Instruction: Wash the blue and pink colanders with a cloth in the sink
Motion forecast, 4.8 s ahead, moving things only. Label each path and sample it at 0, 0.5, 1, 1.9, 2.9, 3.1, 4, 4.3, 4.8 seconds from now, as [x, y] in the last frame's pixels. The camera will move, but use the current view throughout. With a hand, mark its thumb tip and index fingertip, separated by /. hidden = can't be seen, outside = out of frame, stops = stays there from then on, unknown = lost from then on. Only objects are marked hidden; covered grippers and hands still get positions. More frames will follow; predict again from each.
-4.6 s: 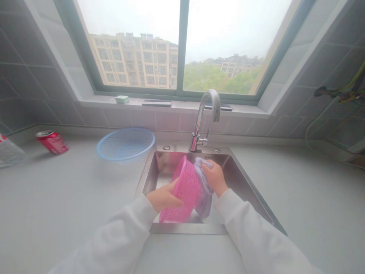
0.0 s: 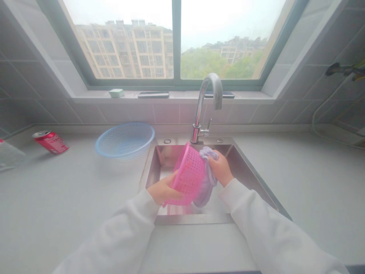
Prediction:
pink plastic colander: [186, 176] [179, 167] [182, 176] [184, 183] [177, 187] [185, 185] [177, 184] stops
light purple cloth: [207, 175] [206, 173] [202, 173] [208, 173] [194, 179] [208, 178] [204, 176] [204, 175] [201, 173]
left hand: [187, 200]/[195, 173] [183, 186]/[188, 160] [191, 201]/[201, 183] [186, 192]/[194, 173] [182, 202]/[196, 166] [179, 203]/[197, 170] [178, 175]/[189, 157] [178, 177]/[187, 154] [177, 178]/[186, 157]
right hand: [206, 157]/[206, 156] [207, 157]/[207, 157] [201, 167]/[198, 163] [204, 158]/[205, 158] [194, 178]/[190, 173] [201, 159]/[202, 158] [202, 162]/[199, 160] [201, 163]/[199, 161] [200, 167]/[197, 163]

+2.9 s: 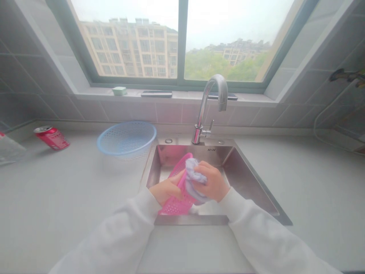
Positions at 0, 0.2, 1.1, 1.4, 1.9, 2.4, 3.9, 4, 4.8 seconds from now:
pink plastic colander: [178, 186] [185, 186] [178, 184] [178, 184] [177, 185] [175, 188] [180, 187] [177, 186] [186, 182]
light purple cloth: [194, 180] [208, 179] [205, 176] [204, 176] [202, 174] [189, 187] [198, 174] [191, 179] [209, 175]
left hand: [183, 202]/[197, 167] [179, 203]/[198, 170] [180, 175]/[191, 157] [179, 177]/[188, 155] [178, 177]/[187, 157] [180, 184]/[189, 163] [182, 194]/[193, 170] [183, 192]/[193, 171] [187, 186]/[192, 163]
right hand: [195, 178]/[191, 173] [202, 160]/[202, 159] [202, 163]/[200, 161] [202, 164]/[199, 162] [201, 168]/[198, 164] [194, 193]/[188, 189] [197, 176]/[194, 172] [193, 182]/[190, 179] [207, 158]/[207, 158]

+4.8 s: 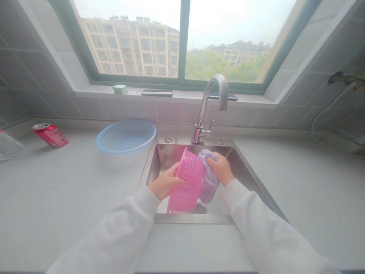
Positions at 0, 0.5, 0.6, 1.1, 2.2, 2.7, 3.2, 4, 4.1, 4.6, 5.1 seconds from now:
pink plastic colander: [186, 181] [178, 176] [181, 181] [178, 177] [185, 185] [184, 187] [184, 185] [176, 188] [177, 188] [179, 187] [184, 186]
light purple cloth: [209, 174] [190, 180] [201, 176] [191, 178] [205, 170] [204, 178] [204, 171] [189, 183] [193, 180] [193, 181] [207, 170]
left hand: [187, 185]/[192, 163] [182, 194]/[195, 172] [179, 197]/[197, 177] [181, 194]/[195, 174] [186, 186]/[194, 166] [182, 201]/[198, 176] [183, 203]/[199, 176] [181, 196]/[195, 173] [179, 198]/[195, 173] [179, 198]/[196, 173] [184, 189]/[194, 170]
right hand: [207, 158]/[207, 158] [191, 180]/[188, 176] [200, 169]/[196, 164] [190, 178]/[186, 172] [204, 158]/[203, 158] [201, 165]/[197, 162] [202, 164]/[198, 160] [191, 183]/[187, 179] [194, 176]/[189, 171] [193, 177]/[190, 174] [205, 161]/[203, 161]

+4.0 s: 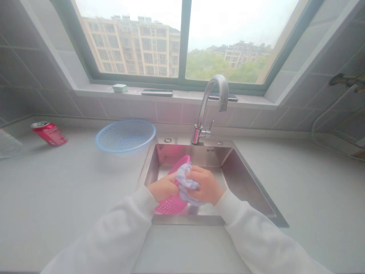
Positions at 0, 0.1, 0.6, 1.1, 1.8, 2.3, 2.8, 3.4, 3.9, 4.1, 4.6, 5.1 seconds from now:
pink plastic colander: [175, 188] [176, 188] [177, 187] [183, 187] [177, 178] [179, 176] [185, 173] [176, 167] [175, 176] [176, 176] [180, 187] [174, 184]
light purple cloth: [188, 183] [192, 180] [192, 181] [206, 170] [197, 174] [199, 173] [208, 172] [187, 185] [195, 179] [197, 176] [206, 171] [187, 184]
left hand: [179, 197]/[194, 173] [177, 199]/[194, 173] [177, 198]/[195, 174] [183, 189]/[193, 170] [178, 200]/[196, 170] [180, 201]/[197, 170] [186, 202]/[194, 164] [185, 179]/[182, 157] [186, 190]/[182, 155] [184, 193]/[185, 156] [181, 188]/[191, 164] [176, 197]/[194, 168]
right hand: [190, 183]/[185, 179] [193, 176]/[188, 172] [191, 177]/[189, 174] [204, 161]/[202, 161] [195, 176]/[193, 174] [197, 172]/[195, 171] [207, 158]/[204, 156] [188, 189]/[183, 188] [195, 175]/[193, 174] [197, 172]/[193, 168] [207, 160]/[203, 157] [191, 184]/[186, 180]

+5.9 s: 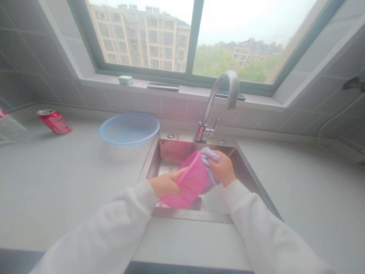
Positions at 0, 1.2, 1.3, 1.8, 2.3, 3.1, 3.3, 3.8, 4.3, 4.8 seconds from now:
pink plastic colander: [187, 181] [183, 181] [184, 180] [183, 177] [183, 181] [180, 175] [181, 173] [184, 181] [182, 176] [180, 172]
light purple cloth: [210, 167] [206, 172] [208, 170] [206, 172] [207, 172] [196, 176] [196, 176] [209, 168] [206, 170] [196, 175]
left hand: [181, 197]/[198, 167] [179, 197]/[199, 167] [179, 198]/[200, 167] [180, 198]/[198, 167] [184, 195]/[195, 171] [186, 192]/[196, 164] [184, 192]/[196, 166] [191, 196]/[196, 176] [185, 199]/[201, 176] [185, 194]/[199, 176]
right hand: [210, 159]/[206, 155] [204, 166]/[200, 161] [207, 163]/[203, 159] [205, 163]/[202, 159] [206, 161]/[203, 159] [197, 178]/[194, 175] [198, 174]/[194, 171] [207, 163]/[205, 160] [206, 164]/[202, 159] [198, 175]/[193, 171]

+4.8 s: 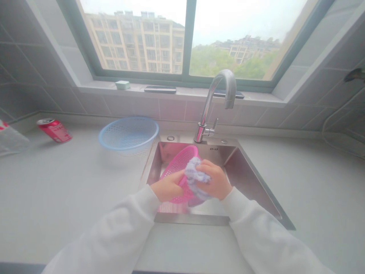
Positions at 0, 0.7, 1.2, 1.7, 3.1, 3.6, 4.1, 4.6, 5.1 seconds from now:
pink plastic colander: [181, 176] [177, 186] [183, 180] [185, 180] [182, 177] [179, 187] [184, 179] [186, 178] [180, 180]
light purple cloth: [197, 178] [194, 180] [207, 171] [212, 171] [211, 169] [194, 176] [208, 171] [213, 170] [190, 178]
left hand: [187, 198]/[200, 179] [191, 196]/[198, 173] [185, 201]/[200, 171] [182, 207]/[204, 177] [186, 208]/[198, 167] [195, 196]/[201, 177] [193, 198]/[203, 169] [183, 202]/[205, 177] [190, 195]/[193, 169]
right hand: [199, 178]/[194, 174] [196, 184]/[193, 181] [206, 169]/[201, 165] [210, 161]/[207, 157] [207, 162]/[205, 158] [197, 180]/[193, 177] [207, 167]/[203, 163] [210, 159]/[208, 158] [193, 184]/[189, 180]

